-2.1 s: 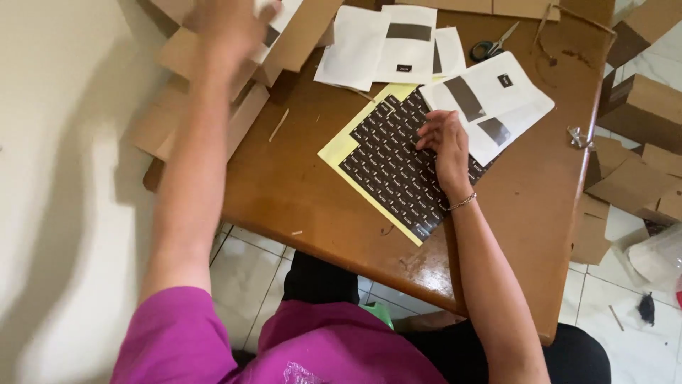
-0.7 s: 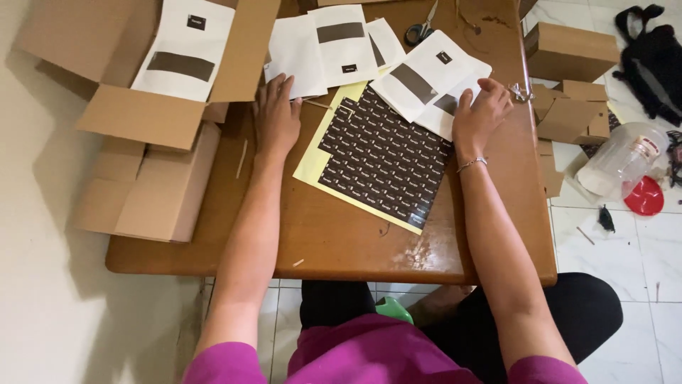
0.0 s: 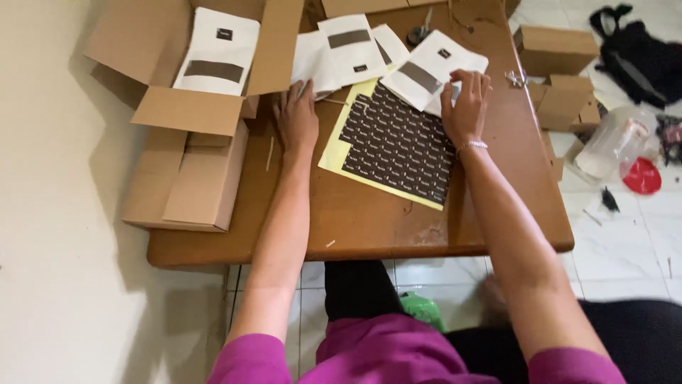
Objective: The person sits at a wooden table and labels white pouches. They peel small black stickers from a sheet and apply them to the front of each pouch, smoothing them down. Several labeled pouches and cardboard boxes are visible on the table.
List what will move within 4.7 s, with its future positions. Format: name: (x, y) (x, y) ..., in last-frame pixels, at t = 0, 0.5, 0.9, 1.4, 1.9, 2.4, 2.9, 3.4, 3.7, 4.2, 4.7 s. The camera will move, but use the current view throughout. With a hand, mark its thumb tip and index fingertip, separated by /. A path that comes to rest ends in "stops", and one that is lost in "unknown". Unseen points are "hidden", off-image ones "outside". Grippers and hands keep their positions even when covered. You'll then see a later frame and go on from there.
white pouch with window: (311, 62) (312, 59) (313, 46) (353, 39) (410, 43) (414, 65) (401, 87) (399, 89) (399, 91) (400, 89) (404, 80)
small black label sticker: hidden hidden hidden (381, 17) (440, 24) (415, 49) (400, 78) (397, 82) (397, 84) (399, 79) (405, 52)
left hand: (311, 95)/(310, 80) (306, 96)/(311, 77) (296, 82)/(296, 69) (318, 76)/(323, 70) (369, 84)/(361, 73) (384, 108)/(383, 91) (379, 112)/(381, 110) (376, 116)/(377, 115) (375, 120)/(374, 117) (370, 123)/(367, 124) (392, 106)/(388, 101)
right hand: (449, 83)/(452, 77) (463, 80)/(468, 72) (466, 81)/(469, 73) (464, 79)/(469, 69) (440, 88)/(434, 80) (438, 96)/(437, 93) (427, 101)/(425, 102) (422, 110)/(421, 113) (420, 111)/(419, 117) (417, 111)/(422, 119) (413, 111)/(416, 103)

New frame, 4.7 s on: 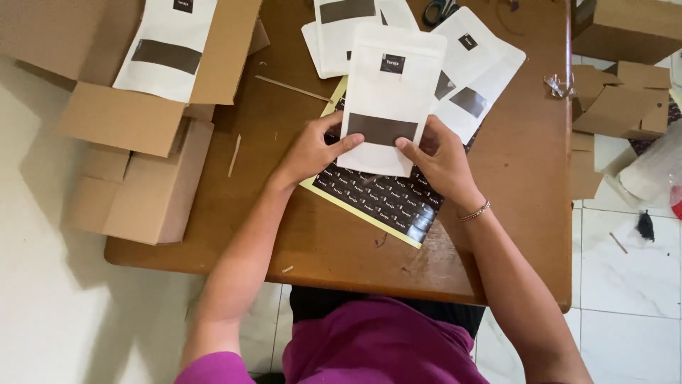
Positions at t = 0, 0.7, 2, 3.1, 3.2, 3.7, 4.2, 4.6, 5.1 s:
white pouch with window: (388, 100) (390, 115) (448, 88) (390, 122) (389, 125) (384, 156) (384, 174) (381, 172) (383, 167)
small black label sticker: (392, 64) (392, 79) (473, 51) (392, 89) (391, 90) (379, 122) (380, 140) (379, 137) (382, 131)
short cardboard strip: hidden (380, 191) (403, 181) (282, 102) stops
left hand: (366, 137)/(366, 126) (382, 140)/(376, 131) (402, 184)/(406, 176) (381, 131)/(372, 126) (372, 120)/(369, 129) (366, 115)/(366, 122) (373, 127)/(369, 127) (369, 123)/(363, 125) (351, 120)/(352, 120)
right hand: (396, 141)/(404, 127) (389, 139)/(399, 135) (451, 107)/(460, 94) (385, 144)/(399, 118) (394, 136)/(401, 125) (390, 140)/(397, 128) (410, 130)/(409, 138) (412, 126)/(404, 137) (427, 126)/(414, 135)

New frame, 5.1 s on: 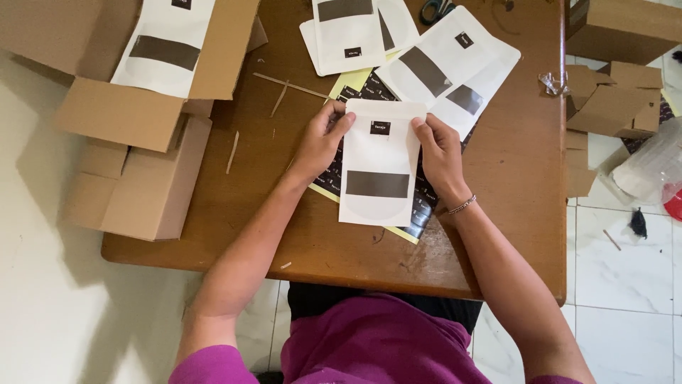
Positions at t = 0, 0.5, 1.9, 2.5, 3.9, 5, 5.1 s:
small black label sticker: (379, 128) (381, 129) (383, 135) (397, 128) (388, 138) (392, 130) (392, 129)
left hand: (348, 116)/(349, 116) (351, 119)/(350, 124) (355, 124)/(360, 124) (372, 115)/(371, 121) (393, 129)/(382, 134) (371, 115)/(371, 125) (371, 114)/(373, 125)
right hand: (423, 122)/(411, 132) (414, 122)/(405, 135) (397, 124)/(403, 147) (410, 115)/(415, 138) (400, 131)/(404, 134) (410, 118)/(412, 124) (410, 118)/(412, 123)

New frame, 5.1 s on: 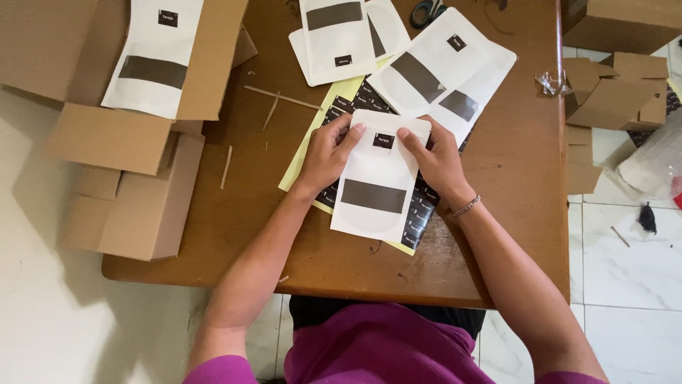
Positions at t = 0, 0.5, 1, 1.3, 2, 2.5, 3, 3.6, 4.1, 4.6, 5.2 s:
left hand: (361, 126)/(364, 136) (353, 121)/(359, 128) (348, 125)/(357, 121) (344, 118)/(356, 110) (349, 123)/(358, 126) (376, 127)/(371, 134) (376, 137)/(375, 122) (375, 136)/(375, 124) (377, 134)/(374, 125) (379, 130)/(374, 125) (373, 124)/(370, 134)
right hand: (401, 129)/(403, 134) (408, 128)/(407, 143) (420, 129)/(412, 147) (419, 132)/(411, 148) (412, 133)/(408, 150) (407, 133)/(408, 151) (399, 124)/(400, 131) (402, 135)/(413, 105) (396, 137)/(416, 94) (404, 135)/(419, 97) (407, 135)/(416, 103)

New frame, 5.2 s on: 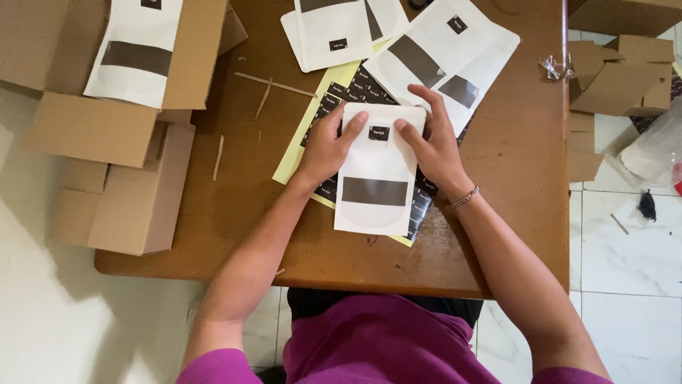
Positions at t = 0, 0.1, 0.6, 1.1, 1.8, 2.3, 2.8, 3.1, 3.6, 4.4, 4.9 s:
white pouch with window: (377, 170) (378, 172) (379, 172) (388, 173) (396, 174) (383, 167) stops
small black label sticker: (378, 133) (380, 136) (381, 137) (387, 136) (415, 119) (425, 106) (399, 131) (392, 135) (388, 134) (382, 130) (383, 136)
left hand: (369, 111)/(367, 122) (373, 113)/(369, 124) (367, 115)/(368, 92) (377, 128)/(374, 93) (382, 129)/(383, 96) (360, 117)/(367, 101) (383, 135)/(398, 119) (384, 139)/(394, 140) (385, 134)/(384, 130) (380, 133)/(370, 133) (381, 135)/(384, 133)
right hand: (405, 122)/(415, 89) (405, 118)/(419, 81) (371, 142)/(377, 131) (376, 139)/(382, 137) (409, 116)/(411, 121) (440, 97)/(432, 102) (406, 117)/(400, 118) (399, 119)/(393, 121) (397, 126)/(392, 125) (389, 131)/(387, 126) (384, 137)/(394, 119)

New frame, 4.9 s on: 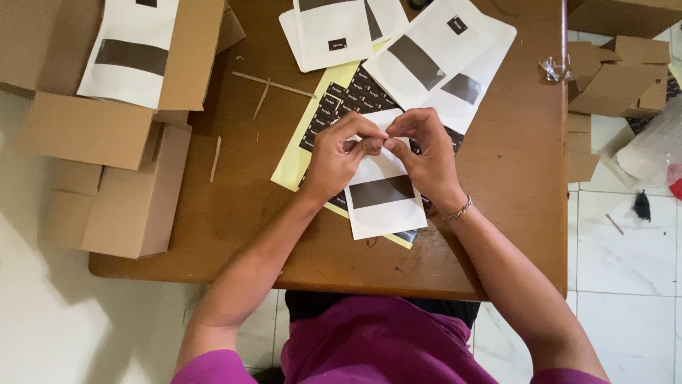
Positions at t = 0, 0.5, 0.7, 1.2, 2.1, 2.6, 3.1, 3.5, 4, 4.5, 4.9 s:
white pouch with window: (380, 173) (380, 173) (380, 173) (380, 174) (320, 196) (348, 231) stops
left hand: (384, 138)/(387, 135) (384, 141)/(385, 146) (386, 145)/(388, 146) (357, 133)/(349, 106) (326, 141)/(330, 131) (343, 127)/(347, 115) (340, 123)/(318, 99) (341, 113)/(317, 87) (320, 112)/(317, 92) (303, 150)/(315, 123) (310, 142)/(321, 124)
right hand: (386, 139)/(396, 122) (384, 146)/(386, 139) (382, 150)/(383, 141) (468, 105)/(451, 118) (450, 99)/(462, 70) (450, 94)/(446, 87) (413, 116)/(408, 106) (408, 121)/(403, 112) (401, 127)/(397, 116) (398, 131)/(394, 121) (397, 131)/(393, 121)

